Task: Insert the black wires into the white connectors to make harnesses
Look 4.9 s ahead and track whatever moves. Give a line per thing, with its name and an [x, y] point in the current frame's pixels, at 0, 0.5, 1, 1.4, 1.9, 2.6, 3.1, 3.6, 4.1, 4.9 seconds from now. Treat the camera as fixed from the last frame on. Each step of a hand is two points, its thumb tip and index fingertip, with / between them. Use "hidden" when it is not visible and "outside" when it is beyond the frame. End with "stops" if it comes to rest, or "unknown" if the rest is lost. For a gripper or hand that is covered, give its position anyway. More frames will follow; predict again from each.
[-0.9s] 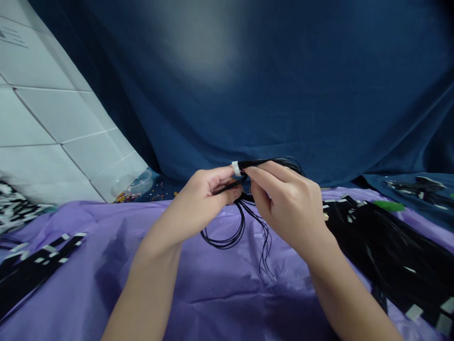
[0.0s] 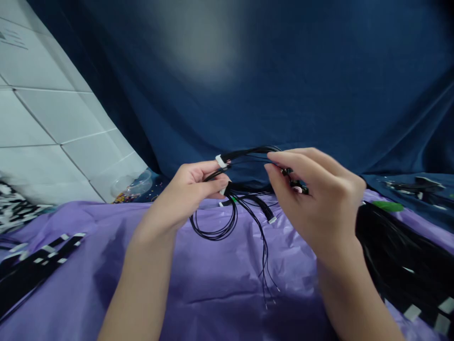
black wire harness with white connectors: [233, 188] [233, 186] [232, 186] [232, 185] [234, 184] [226, 176] [225, 175] [221, 172] [225, 174] [236, 181]
left hand: [233, 180]/[237, 178] [231, 177]/[231, 175] [231, 179]/[230, 178] [232, 178]/[231, 175] [235, 177]/[236, 164] [218, 168]/[217, 152] [215, 168]/[216, 158] [211, 164]/[210, 158] [214, 166]/[214, 150] [229, 173]/[230, 158]
right hand: [278, 169]/[265, 163] [248, 202]/[245, 203] [247, 197]/[245, 200] [247, 192]/[246, 198] [246, 186]/[249, 193] [289, 193]/[283, 192] [308, 208]/[300, 208] [315, 230]/[307, 222] [350, 200]/[347, 205] [360, 206]/[355, 143]

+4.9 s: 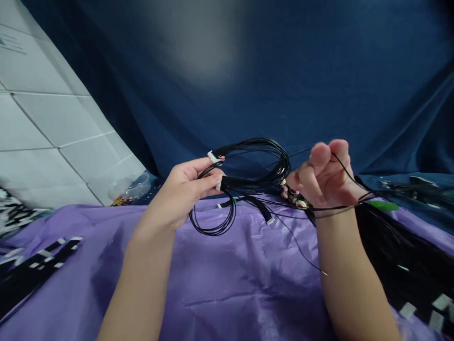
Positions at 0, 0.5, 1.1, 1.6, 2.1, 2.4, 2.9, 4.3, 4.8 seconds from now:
black wire harness with white connectors: [234, 183] [235, 184] [233, 182] [233, 181] [234, 181] [230, 181] [222, 174] [233, 188] [232, 191]
left hand: [227, 175]/[228, 161] [228, 176]/[230, 161] [226, 174]/[227, 162] [226, 174]/[227, 161] [226, 174]/[228, 161] [223, 173]/[224, 159] [213, 166]/[212, 152] [235, 178]/[240, 163] [235, 183]/[240, 177]
right hand: [351, 207]/[345, 146] [366, 215]/[302, 128] [405, 243]/[307, 126] [391, 176]/[362, 143] [385, 143]/[367, 152] [363, 159]/[354, 126] [367, 251]/[333, 259] [257, 178]/[252, 182] [263, 170]/[260, 177]

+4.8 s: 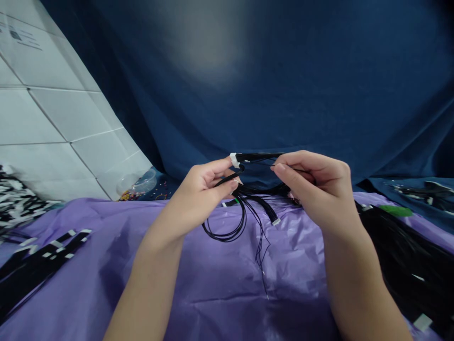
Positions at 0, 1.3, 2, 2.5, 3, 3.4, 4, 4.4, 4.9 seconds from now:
black wire harness with white connectors: [243, 189] [242, 192] [242, 193] [243, 193] [245, 193] [247, 194] [249, 195] [252, 197] [244, 193]
left hand: [246, 182]/[251, 176] [246, 183]/[246, 187] [246, 183]/[246, 188] [246, 185]/[246, 189] [247, 185]/[246, 187] [247, 186]/[254, 173] [250, 186]/[259, 168] [253, 187]/[260, 164] [247, 185]/[252, 177]
right hand: [276, 170]/[272, 176] [267, 173]/[264, 181] [266, 172]/[264, 181] [267, 172]/[265, 181] [267, 174]/[263, 182] [271, 176]/[269, 192] [261, 174]/[260, 188] [260, 173]/[256, 187] [284, 174]/[283, 169]

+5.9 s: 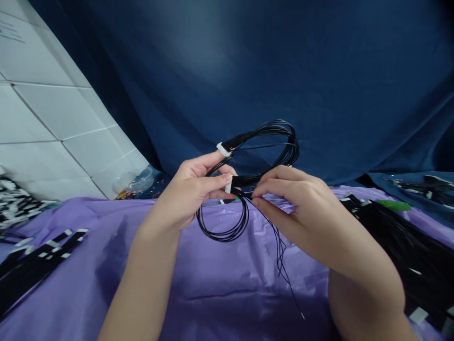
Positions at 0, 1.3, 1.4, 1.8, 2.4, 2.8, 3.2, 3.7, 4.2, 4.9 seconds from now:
black wire harness with white connectors: [242, 182] [236, 185] [236, 186] [237, 189] [239, 194] [239, 195] [238, 196] [240, 198] stops
left hand: [240, 177]/[241, 155] [232, 176]/[236, 157] [233, 177]/[237, 159] [237, 181]/[237, 180] [240, 186]/[243, 188] [241, 186]/[244, 186] [241, 188]/[243, 186] [243, 189]/[252, 179] [244, 192]/[260, 177] [243, 190]/[257, 168]
right hand: [261, 199]/[254, 203] [402, 104]/[380, 110] [337, 142]/[333, 141] [262, 176]/[266, 188] [259, 177]/[264, 188] [265, 176]/[264, 187] [267, 177]/[264, 189] [259, 176]/[261, 188] [259, 174]/[257, 185] [258, 173]/[249, 175]

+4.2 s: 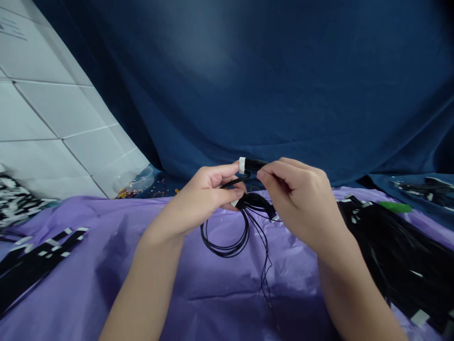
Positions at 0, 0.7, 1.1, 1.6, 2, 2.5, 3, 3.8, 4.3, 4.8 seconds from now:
black wire harness with white connectors: [247, 200] [245, 197] [239, 188] [240, 188] [239, 187] [239, 189] [234, 190] [238, 197] [239, 197] [242, 200]
left hand: [247, 192]/[263, 177] [247, 190]/[261, 168] [239, 180]/[244, 169] [239, 180]/[242, 157] [239, 181]/[243, 165] [237, 181]/[243, 168] [234, 182]/[241, 170] [241, 186]/[248, 172] [240, 186]/[246, 174] [244, 190]/[260, 177]
right hand: [263, 174]/[260, 185] [261, 174]/[252, 175] [273, 202]/[269, 204] [262, 211]/[263, 221] [290, 162]/[279, 168] [382, 118]/[325, 116] [275, 182]/[269, 183] [272, 177]/[268, 183] [271, 179]/[263, 189] [260, 178]/[258, 184]

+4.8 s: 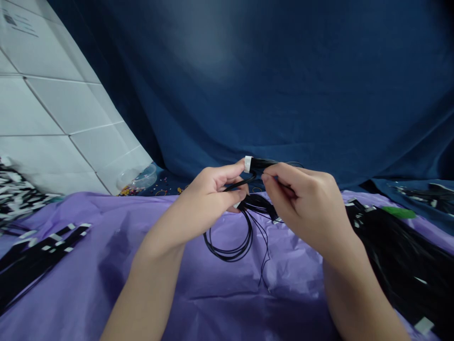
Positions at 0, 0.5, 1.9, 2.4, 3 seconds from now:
black wire harness with white connectors: [250, 201] [243, 192] [246, 187] [244, 186] [245, 174]
left hand: [253, 191]/[269, 179] [241, 183]/[247, 172] [239, 179]/[241, 162] [238, 177]/[241, 166] [233, 163]/[229, 128]
right hand: [269, 180]/[266, 186] [298, 195]/[295, 196] [277, 223]/[287, 238] [273, 224]/[271, 226] [260, 212]/[254, 216]

